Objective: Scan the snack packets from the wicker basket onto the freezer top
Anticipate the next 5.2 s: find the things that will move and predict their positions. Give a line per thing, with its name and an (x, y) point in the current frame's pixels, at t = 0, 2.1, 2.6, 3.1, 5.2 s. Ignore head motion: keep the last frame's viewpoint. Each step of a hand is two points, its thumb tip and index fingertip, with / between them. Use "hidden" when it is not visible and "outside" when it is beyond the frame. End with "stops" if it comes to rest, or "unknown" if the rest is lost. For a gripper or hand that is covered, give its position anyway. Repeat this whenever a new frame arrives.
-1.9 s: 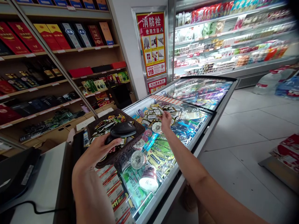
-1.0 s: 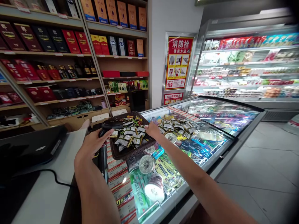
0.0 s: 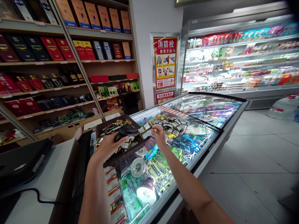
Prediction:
black handheld barcode scanner: (125, 132) (90, 137) (103, 132) (130, 139) (90, 139)
gold-edged snack packet: hidden hidden (133, 129) (147, 135) hidden
left hand: (129, 139)/(124, 143) (94, 141)/(92, 148) (107, 136)/(103, 143) (131, 146)/(124, 151) (94, 144)/(90, 153)
right hand: (151, 129)/(152, 129) (113, 131)/(120, 126) (137, 126)/(137, 125) (149, 127)/(148, 129) (113, 138)/(125, 131)

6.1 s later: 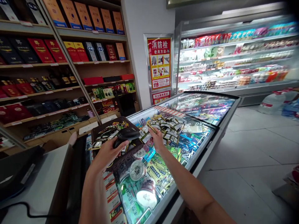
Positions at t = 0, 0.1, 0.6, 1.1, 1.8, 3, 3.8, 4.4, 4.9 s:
black handheld barcode scanner: (126, 135) (127, 136) (130, 137) (124, 136) (74, 155) (131, 138) (73, 146) (78, 145) (92, 139)
gold-edged snack packet: (147, 133) (146, 133) (148, 133) (165, 129) hidden hidden hidden hidden hidden
gold-edged snack packet: hidden hidden hidden hidden (112, 150) (150, 134) hidden hidden hidden
gold-edged snack packet: hidden hidden hidden hidden hidden hidden hidden (110, 132) (131, 139)
left hand: (129, 142)/(124, 148) (130, 143)/(125, 148) (133, 143)/(127, 149) (125, 143)/(120, 149) (82, 156)/(76, 169) (134, 143)/(127, 150) (81, 149)/(79, 159) (82, 150)/(81, 158) (96, 144)/(93, 151)
right hand: (148, 128)/(149, 131) (149, 128)/(149, 130) (152, 127)/(151, 129) (164, 125)/(163, 128) (112, 151)/(120, 147) (157, 128)/(156, 131) (126, 135)/(126, 134) (110, 134)/(110, 135) (133, 136)/(139, 137)

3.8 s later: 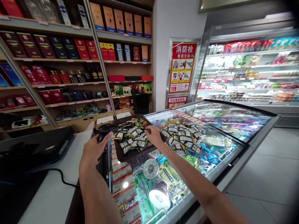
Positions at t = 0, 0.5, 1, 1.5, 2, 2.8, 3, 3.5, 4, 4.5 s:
black handheld barcode scanner: (106, 129) (109, 129) (122, 126) (148, 128) (153, 129) (155, 132) (155, 132) (123, 127) (107, 131) (118, 129)
gold-edged snack packet: hidden (130, 124) (151, 135) (167, 128) (170, 131) (169, 133) (168, 132) hidden hidden hidden
gold-edged snack packet: hidden hidden hidden hidden hidden hidden hidden hidden (139, 126) (149, 124)
left hand: (112, 133)/(108, 141) (112, 134)/(109, 141) (126, 131)/(121, 138) (152, 134)/(144, 139) (157, 135)/(149, 140) (158, 139)/(149, 143) (157, 138)/(148, 143) (129, 132)/(121, 140) (112, 134)/(109, 143) (122, 134)/(117, 141)
right hand: (146, 131)/(145, 129) (130, 126)/(130, 128) (154, 132)/(159, 134) (173, 127)/(173, 124) (176, 126)/(176, 127) (176, 127)/(174, 129) (175, 128)/(173, 128) (177, 130)/(179, 126) (143, 127)/(144, 121) (156, 126)/(152, 126)

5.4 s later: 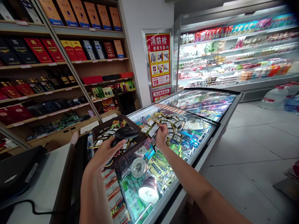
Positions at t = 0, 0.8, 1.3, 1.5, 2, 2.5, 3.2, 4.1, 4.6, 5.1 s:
black handheld barcode scanner: (125, 134) (117, 133) (75, 144) (68, 149) (73, 148) (98, 136) (119, 133) (128, 135) (101, 138) (84, 146)
gold-edged snack packet: (152, 129) (163, 124) hidden hidden hidden hidden hidden hidden hidden hidden
gold-edged snack packet: hidden hidden hidden hidden (110, 142) (137, 134) (144, 132) (148, 129) hidden hidden
left hand: (128, 141)/(121, 147) (121, 139)/(116, 147) (83, 148)/(80, 157) (74, 152)/(74, 162) (78, 151)/(79, 160) (103, 141)/(99, 149) (122, 139)/(117, 146) (130, 141)/(123, 149) (106, 143)/(101, 152) (89, 151)/(86, 160)
right hand: (158, 128)/(159, 127) (166, 126)/(167, 123) (148, 129)/(148, 124) (116, 142)/(115, 139) (112, 142)/(108, 141) (135, 139)/(137, 137) (150, 128)/(149, 128) (154, 124)/(153, 124) (159, 125)/(162, 120) (122, 142)/(129, 144)

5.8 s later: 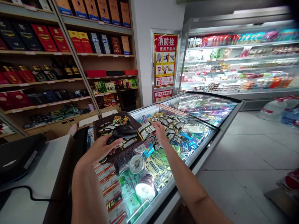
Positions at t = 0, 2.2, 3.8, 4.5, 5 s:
black handheld barcode scanner: (123, 133) (89, 135) (131, 129) (95, 134) (87, 136)
gold-edged snack packet: hidden (119, 132) (155, 127) hidden hidden
left hand: (124, 140)/(116, 147) (95, 137)/(92, 148) (133, 135)/(125, 142) (101, 137)/(95, 146) (92, 139)/(90, 149)
right hand: (153, 123)/(155, 129) (121, 135)/(120, 131) (161, 122)/(158, 123) (142, 130)/(142, 127) (110, 126)/(114, 128)

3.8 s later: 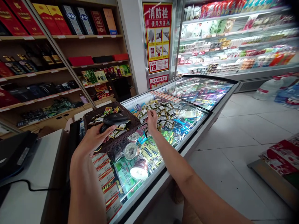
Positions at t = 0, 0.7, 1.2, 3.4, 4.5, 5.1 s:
black handheld barcode scanner: (114, 120) (75, 129) (68, 132) (102, 122) (70, 132) (85, 125)
gold-edged snack packet: hidden hidden (101, 122) (158, 115) hidden hidden
left hand: (116, 126)/(110, 134) (83, 132)/(79, 141) (73, 134)/(74, 144) (107, 127)/(101, 137) (75, 134)/(76, 144) (89, 130)/(90, 138)
right hand: (149, 110)/(147, 111) (131, 120)/(131, 117) (98, 119)/(103, 120) (157, 114)/(160, 113) unknown

